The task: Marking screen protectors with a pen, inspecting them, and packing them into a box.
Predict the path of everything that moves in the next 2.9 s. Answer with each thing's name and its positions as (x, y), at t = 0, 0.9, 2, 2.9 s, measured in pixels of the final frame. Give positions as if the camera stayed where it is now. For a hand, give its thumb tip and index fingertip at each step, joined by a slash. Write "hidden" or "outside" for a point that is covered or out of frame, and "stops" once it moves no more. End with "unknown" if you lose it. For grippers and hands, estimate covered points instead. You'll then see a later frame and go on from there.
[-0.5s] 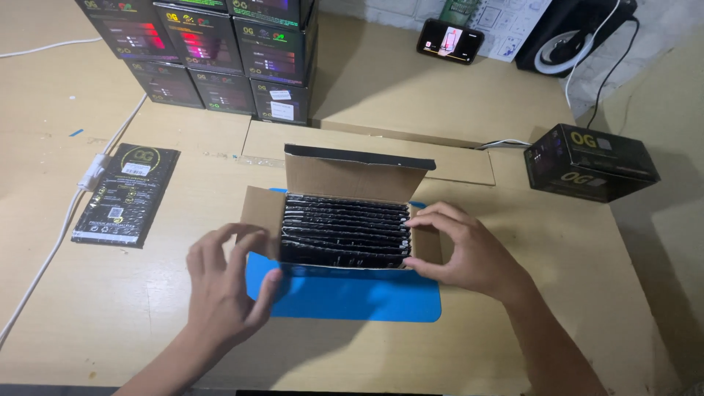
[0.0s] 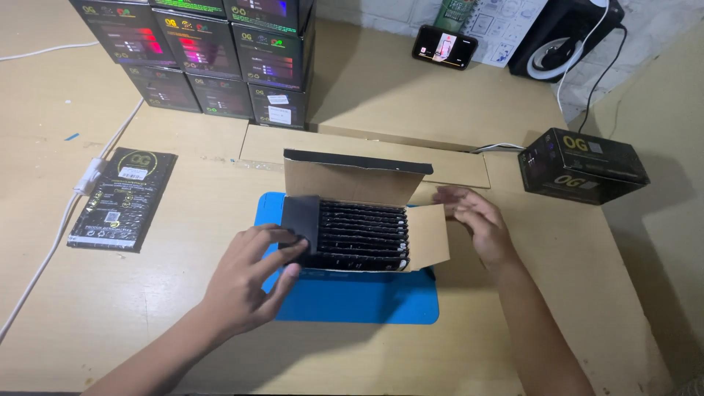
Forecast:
black OG screen protector box: (352, 233) (343, 235) (341, 239) (523, 229)
left hand: (296, 268)/(305, 247) (270, 269)/(303, 221) (302, 282)/(302, 248) (296, 264)/(286, 214)
right hand: (457, 212)/(438, 191) (422, 258)/(392, 240) (344, 303)/(348, 236) (500, 266)/(513, 204)

